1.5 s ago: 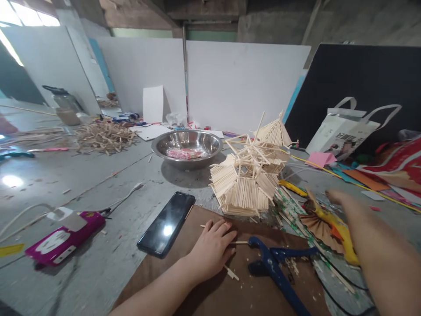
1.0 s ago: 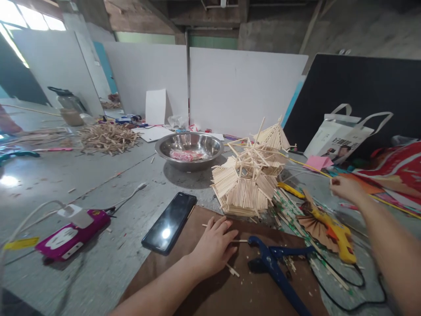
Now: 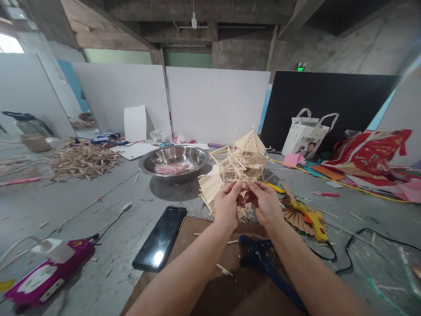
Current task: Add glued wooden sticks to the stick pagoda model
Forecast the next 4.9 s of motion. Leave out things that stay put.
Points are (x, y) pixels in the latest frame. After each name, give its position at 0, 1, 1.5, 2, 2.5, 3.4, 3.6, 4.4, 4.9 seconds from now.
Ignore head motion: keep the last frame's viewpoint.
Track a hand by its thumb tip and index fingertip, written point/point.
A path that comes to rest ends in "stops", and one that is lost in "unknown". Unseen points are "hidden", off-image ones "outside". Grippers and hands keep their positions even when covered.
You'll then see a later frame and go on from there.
short wooden stick: (241, 181) (235, 185) (234, 186) (235, 186) (235, 186) (250, 211) (249, 215) (242, 238) (237, 243)
left hand: (241, 182)/(243, 185) (232, 166)/(232, 174) (231, 167)/(231, 174) (231, 166)/(232, 174) (232, 166)/(232, 173) (250, 209)/(250, 213) (249, 218)/(248, 223) (240, 240)/(239, 240) (229, 244)/(229, 246)
right hand: (248, 183)/(246, 183) (243, 191)/(239, 193) (242, 191)/(238, 194) (241, 191)/(238, 193) (242, 191)/(238, 193) (256, 218)/(252, 218) (288, 204)/(283, 204) (313, 247)/(309, 245) (332, 247)/(327, 246)

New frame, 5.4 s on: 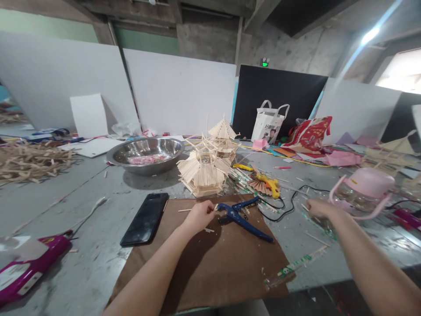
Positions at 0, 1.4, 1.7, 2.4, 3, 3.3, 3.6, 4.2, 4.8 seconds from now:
short wooden stick: (216, 207) (215, 209) (215, 209) (211, 212) (209, 225) stops
short wooden stick: hidden hidden hidden (226, 190) (209, 168) (208, 162) (208, 169) stops
left hand: (212, 213)/(213, 214) (211, 213)/(213, 214) (211, 213)/(213, 213) (208, 203)/(210, 202) (210, 168)/(212, 167) (206, 155)/(208, 160) (205, 149)/(207, 157) (205, 148)/(207, 154) (205, 148)/(206, 151)

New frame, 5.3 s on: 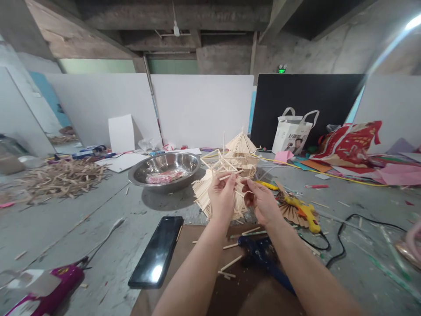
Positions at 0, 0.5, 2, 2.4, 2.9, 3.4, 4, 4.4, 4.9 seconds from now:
short wooden stick: (230, 176) (242, 169) (238, 168) stops
left hand: (234, 176)/(232, 175) (240, 183)/(238, 172) (235, 183)/(238, 172) stops
right hand: (249, 181)/(243, 183) (246, 164)/(246, 166) (242, 161)/(242, 164) stops

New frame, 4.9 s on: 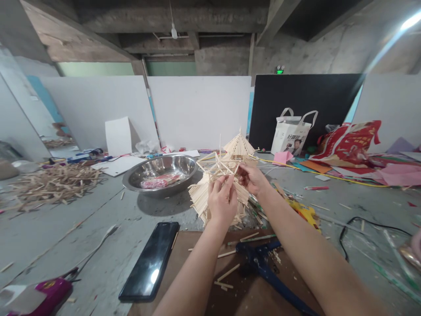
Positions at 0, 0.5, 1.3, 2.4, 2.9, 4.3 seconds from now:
short wooden stick: (235, 171) (235, 171) (256, 199) (211, 259) (213, 242) (218, 242)
left hand: (232, 188)/(235, 176) (231, 188)/(235, 176) (254, 199)/(256, 196) (219, 239)/(219, 244) (214, 242)/(216, 242) (213, 245)/(219, 242)
right hand: (239, 164)/(237, 167) (239, 164)/(238, 166) (253, 200)/(253, 204) (235, 273)/(236, 270) (230, 284)/(233, 282) (255, 232)/(255, 236)

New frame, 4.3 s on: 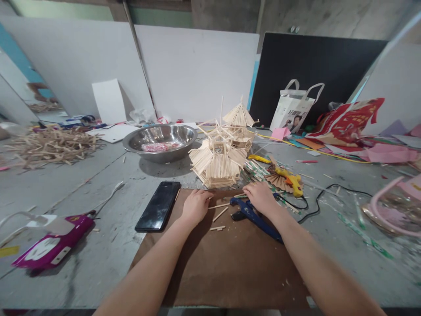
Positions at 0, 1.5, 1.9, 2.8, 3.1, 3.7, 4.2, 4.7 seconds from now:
blue cutting pliers: (250, 213) (250, 213) (248, 213) (285, 171) (280, 181) (287, 182) stops
short wooden stick: (212, 197) (228, 198) (225, 198) (208, 183) (223, 193) (212, 199) stops
thin wooden stick: (239, 196) (239, 196) (239, 196) (239, 196) (239, 196) (244, 195) (248, 190) (218, 149)
left hand: (208, 199)/(213, 198) (220, 201)/(223, 204) (217, 200)/(222, 202) (210, 188)/(213, 192) (219, 198)/(220, 203) (234, 199)/(235, 198) (245, 199)/(246, 200) (221, 149)/(220, 153)
right hand: (244, 190)/(244, 193) (241, 188)/(241, 192) (260, 213)/(265, 217) (278, 183)/(272, 176) (279, 187)/(270, 172) (276, 191)/(269, 176) (272, 192)/(268, 179) (270, 193)/(269, 185)

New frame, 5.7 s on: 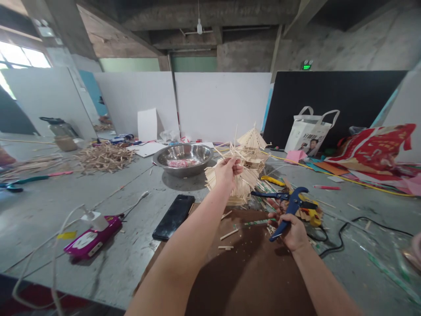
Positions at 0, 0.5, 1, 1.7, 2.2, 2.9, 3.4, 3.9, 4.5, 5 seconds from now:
blue cutting pliers: (289, 205) (289, 204) (282, 205) (264, 211) (256, 217) (253, 212) stops
yellow hot glue gun: (313, 215) (313, 215) (313, 215) (313, 215) (313, 215) (313, 215) hidden hidden (235, 124) (188, 102)
thin wooden stick: (235, 162) (234, 161) (234, 160) (232, 157) (229, 158) stops
right hand: (281, 217)/(277, 204) (280, 217)/(276, 204) (274, 219)/(267, 207) (266, 219)/(262, 222) (259, 220)/(264, 238) (300, 204)/(307, 211) unknown

